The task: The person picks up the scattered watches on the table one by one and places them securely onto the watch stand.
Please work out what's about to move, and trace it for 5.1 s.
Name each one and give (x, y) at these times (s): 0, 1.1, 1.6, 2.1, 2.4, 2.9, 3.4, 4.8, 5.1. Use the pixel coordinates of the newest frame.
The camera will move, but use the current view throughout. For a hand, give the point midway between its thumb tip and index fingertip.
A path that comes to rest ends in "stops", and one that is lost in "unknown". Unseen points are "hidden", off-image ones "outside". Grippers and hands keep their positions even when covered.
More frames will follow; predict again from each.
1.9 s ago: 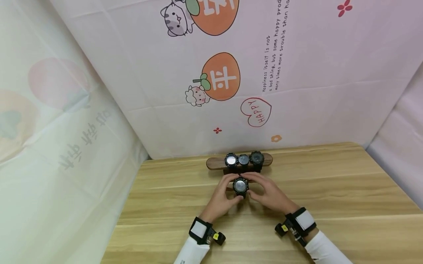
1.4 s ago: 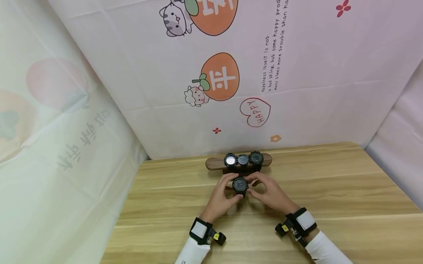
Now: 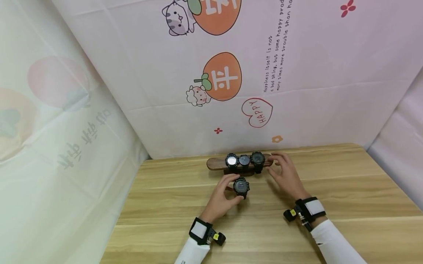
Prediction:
black digital watch: (241, 186) (236, 187) (229, 184) (225, 181) (222, 179) (218, 176) (213, 176) (206, 171) (205, 170)
left hand: (246, 187) (241, 187) (234, 184) (229, 181) (226, 179) (222, 176) (218, 175) (210, 170) (210, 169)

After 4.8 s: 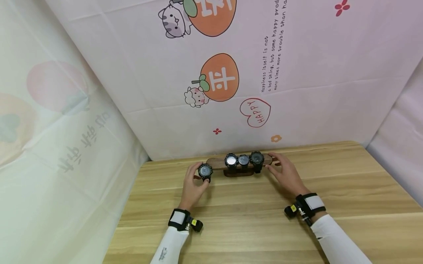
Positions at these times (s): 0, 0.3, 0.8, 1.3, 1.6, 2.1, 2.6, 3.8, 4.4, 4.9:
black digital watch: (205, 172) (204, 170) (204, 169) (205, 168) (205, 167) (207, 165) (210, 164) (215, 163) stops
left hand: (209, 171) (209, 169) (209, 169) (209, 167) (210, 166) (211, 165) (213, 164) (219, 163) stops

